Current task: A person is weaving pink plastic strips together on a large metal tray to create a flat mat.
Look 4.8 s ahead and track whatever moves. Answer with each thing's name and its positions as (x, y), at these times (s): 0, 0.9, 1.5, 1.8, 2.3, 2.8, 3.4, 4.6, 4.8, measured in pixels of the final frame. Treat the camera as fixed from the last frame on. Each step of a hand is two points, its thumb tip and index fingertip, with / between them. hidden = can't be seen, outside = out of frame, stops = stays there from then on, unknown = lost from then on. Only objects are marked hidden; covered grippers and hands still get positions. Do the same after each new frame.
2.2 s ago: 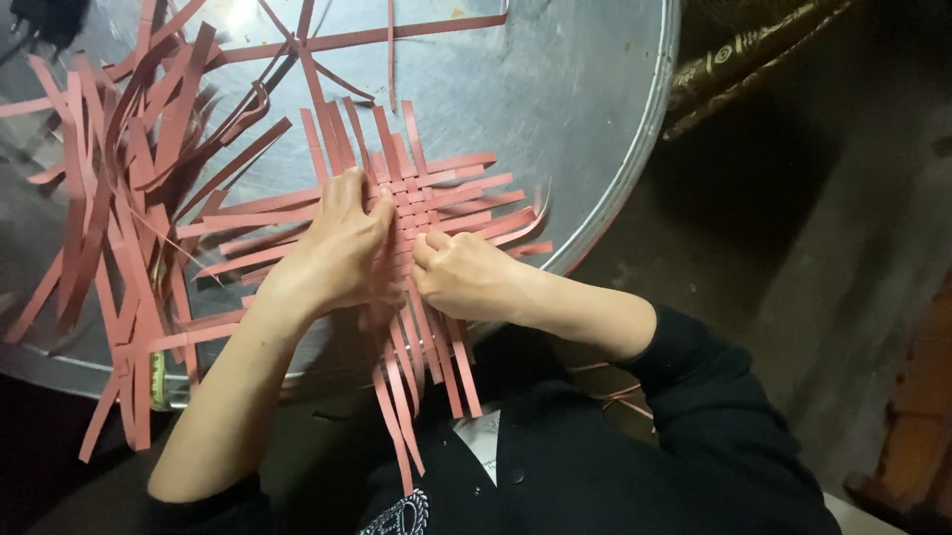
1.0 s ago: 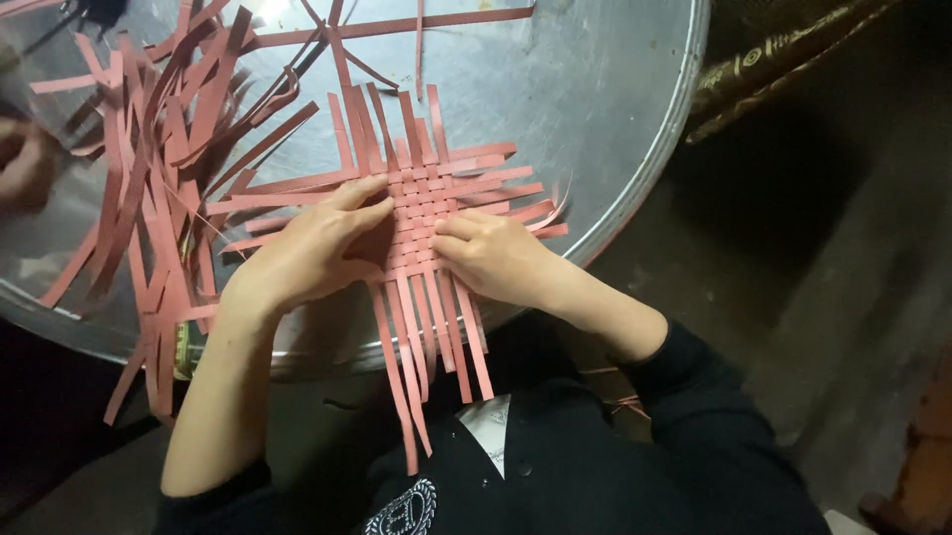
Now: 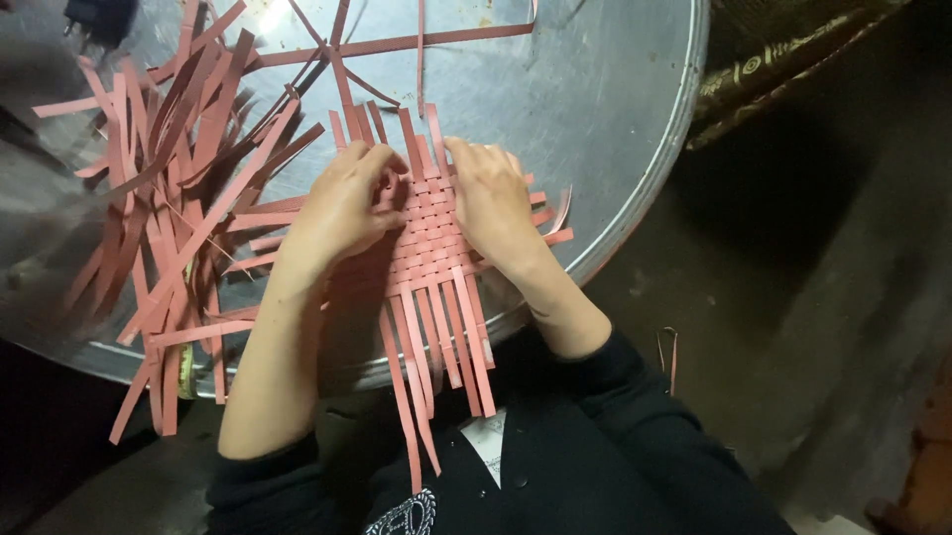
left hand: (404, 226)/(402, 173) (353, 190)/(330, 135) (357, 187)/(344, 157) (359, 187)/(347, 157) (354, 186)/(350, 155) (352, 188)/(352, 158) (353, 181)/(349, 154) (397, 158)/(384, 124) (388, 149)/(376, 131)
right hand: (459, 182)/(447, 147) (466, 160)/(450, 133) (466, 161)/(449, 136) (464, 163)/(447, 144) (453, 167)/(445, 159) (453, 167)/(444, 158) (456, 172)/(455, 137) (544, 204)/(516, 227) (582, 257)/(540, 270)

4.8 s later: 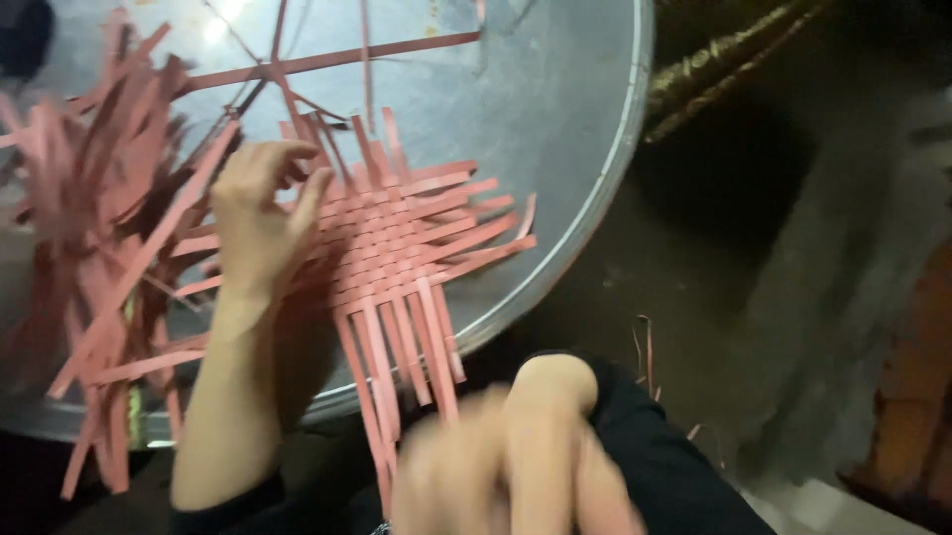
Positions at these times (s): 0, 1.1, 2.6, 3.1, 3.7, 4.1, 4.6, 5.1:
left hand: (334, 168)/(319, 151) (385, 280)/(353, 203) (384, 290)/(347, 207) (278, 188)/(290, 168) (303, 199)/(327, 198) (328, 206)/(354, 174) (343, 206)/(368, 170) (334, 212)/(323, 164)
right hand: (527, 277)/(490, 289) (470, 272)/(451, 269) (437, 244)/(415, 206) (426, 226)/(413, 203) (426, 230)/(413, 207) (426, 232)/(411, 207) (424, 233)/(410, 208) (416, 222)/(392, 177)

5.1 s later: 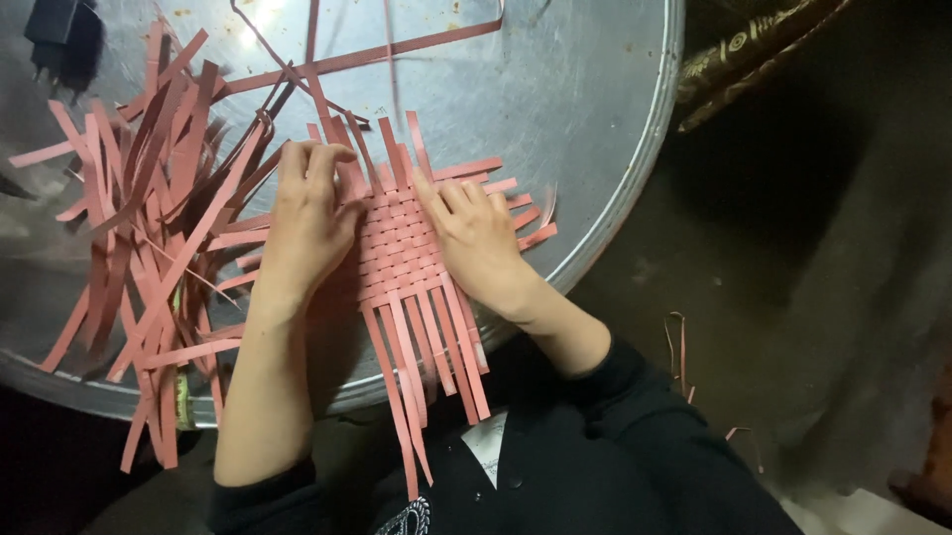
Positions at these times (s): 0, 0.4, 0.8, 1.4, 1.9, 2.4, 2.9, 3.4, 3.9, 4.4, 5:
left hand: (360, 206)/(349, 159) (371, 206)/(326, 161) (370, 218)/(322, 164) (365, 222)/(321, 166) (367, 223)/(325, 166) (365, 222)/(323, 167) (364, 223)/(324, 168) (344, 200)/(317, 160) (230, 174)/(214, 162) (230, 177)/(219, 171) (350, 157)/(354, 163)
right hand: (438, 215)/(415, 171) (408, 197)/(414, 178) (403, 191)/(386, 175) (409, 192)/(373, 149) (430, 176)/(411, 179) (438, 181)/(403, 168) (420, 181)/(371, 161) (407, 176)/(346, 148) (405, 177)/(370, 131) (401, 152)/(391, 118) (368, 192)/(348, 165)

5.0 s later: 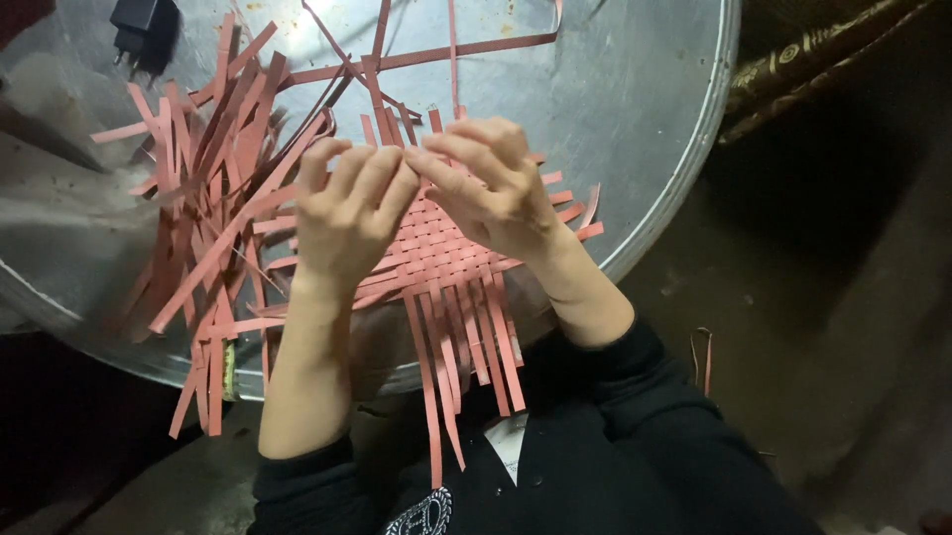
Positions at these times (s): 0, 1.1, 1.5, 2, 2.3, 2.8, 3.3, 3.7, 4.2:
single pink plastic strip: hidden (660, 61) (731, 76) (601, 131) (548, 158) (493, 171) (488, 182) stops
left hand: (408, 151)/(411, 156) (389, 136)/(363, 110) (467, 185)/(484, 171) (482, 202)/(489, 173) (483, 203)/(484, 169) (481, 207)/(488, 167) (474, 201)/(489, 168) (477, 200)/(481, 176) (473, 213)/(490, 197)
right hand: (422, 185)/(407, 158) (669, 111)/(675, 64) (707, 154)/(710, 133) (589, 242)/(586, 202) (537, 272)/(533, 235) (513, 259)/(497, 236) (509, 269)/(498, 215) (510, 271)/(492, 215) (508, 258)/(497, 208)

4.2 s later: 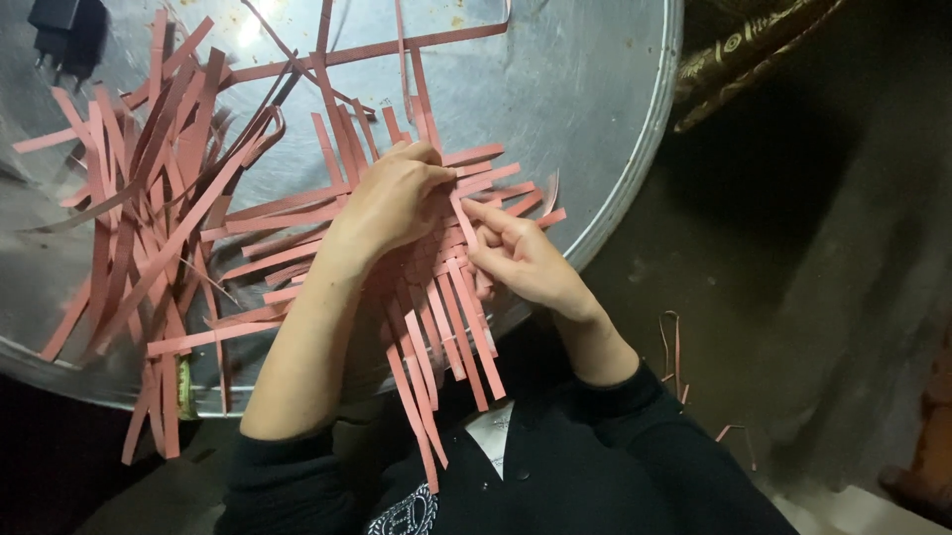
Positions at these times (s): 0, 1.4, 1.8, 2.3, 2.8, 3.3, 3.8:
left hand: (434, 206)/(449, 189) (434, 187)/(430, 194) (427, 219)/(446, 191) (454, 186)/(446, 197) (451, 180)/(437, 204) (436, 203)/(446, 193) (433, 209)/(446, 187)
right hand: (469, 248)/(456, 199) (447, 193)/(431, 189) (438, 200)/(423, 189) (465, 236)/(453, 220) (456, 237)/(451, 224) (472, 225)/(456, 225) (452, 226)/(452, 194)

